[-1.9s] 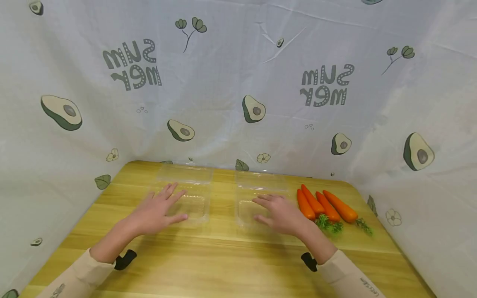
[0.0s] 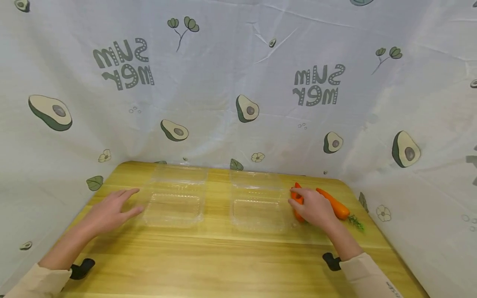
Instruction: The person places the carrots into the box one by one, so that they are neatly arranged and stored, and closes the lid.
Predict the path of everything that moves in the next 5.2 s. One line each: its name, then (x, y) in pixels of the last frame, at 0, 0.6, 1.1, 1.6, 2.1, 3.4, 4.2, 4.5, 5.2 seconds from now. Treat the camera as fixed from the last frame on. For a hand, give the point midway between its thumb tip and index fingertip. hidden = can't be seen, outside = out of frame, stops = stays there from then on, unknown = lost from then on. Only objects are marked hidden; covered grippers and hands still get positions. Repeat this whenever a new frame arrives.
right hand: (298, 197) (306, 199) (310, 201) (311, 205) (311, 208) (313, 220) stops

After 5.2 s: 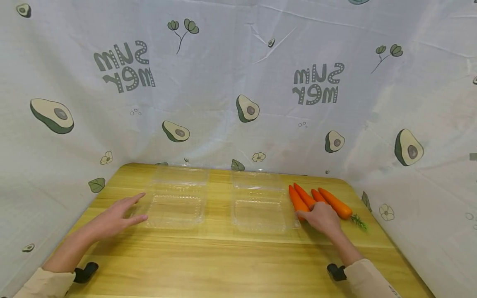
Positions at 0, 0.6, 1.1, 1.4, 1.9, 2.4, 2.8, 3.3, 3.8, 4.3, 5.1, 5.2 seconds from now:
orange carrot with green top: (299, 203) (298, 196) (296, 189) (290, 184) (276, 179) (261, 176) (247, 176) (229, 176) (215, 179) (204, 180) (188, 182) (186, 183)
right hand: (314, 218) (314, 211) (310, 203) (304, 196) (292, 189) (278, 188) (266, 188) (248, 184) (236, 185) (225, 185) (208, 187) (206, 187)

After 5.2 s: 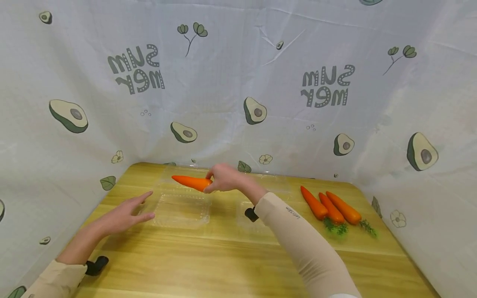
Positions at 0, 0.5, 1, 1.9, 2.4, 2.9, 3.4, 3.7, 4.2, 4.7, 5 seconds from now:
orange carrot with green top: (192, 183) (186, 186) (181, 190) (179, 199) stops
right hand: (212, 188) (205, 190) (201, 194) (202, 204) (202, 205) (199, 201) (203, 194) (205, 192) (214, 190) (226, 189) (234, 189)

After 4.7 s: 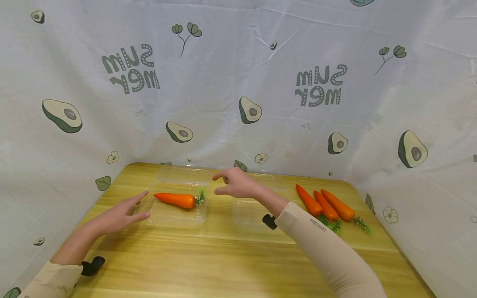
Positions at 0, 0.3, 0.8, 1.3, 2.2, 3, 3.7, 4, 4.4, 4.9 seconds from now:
right hand: (221, 187) (230, 187) (246, 188) (262, 189) (284, 192) (300, 197) (311, 199) (316, 200) (322, 200) (326, 201)

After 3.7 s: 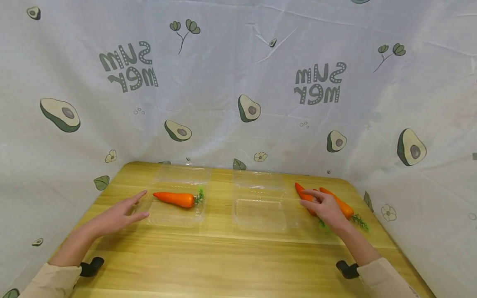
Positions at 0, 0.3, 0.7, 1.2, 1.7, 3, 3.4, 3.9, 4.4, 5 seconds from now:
right hand: (311, 198) (316, 198) (321, 198) (325, 200) (326, 203) (326, 207) (322, 208) (319, 211) stops

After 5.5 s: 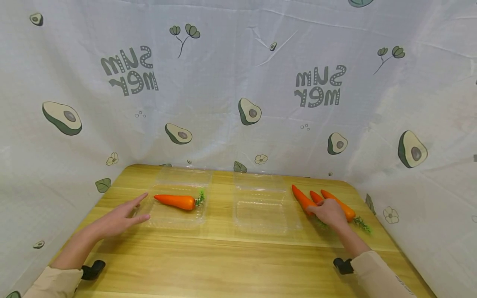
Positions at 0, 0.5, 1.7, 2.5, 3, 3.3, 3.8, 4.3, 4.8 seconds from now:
orange carrot with green top: (305, 201) (304, 196) (295, 186) (279, 180) (265, 178) (257, 178) (244, 178) (229, 180) (214, 182)
right hand: (323, 215) (322, 211) (313, 195) (299, 187) (285, 186) (277, 185) (264, 184) (249, 185) (235, 186)

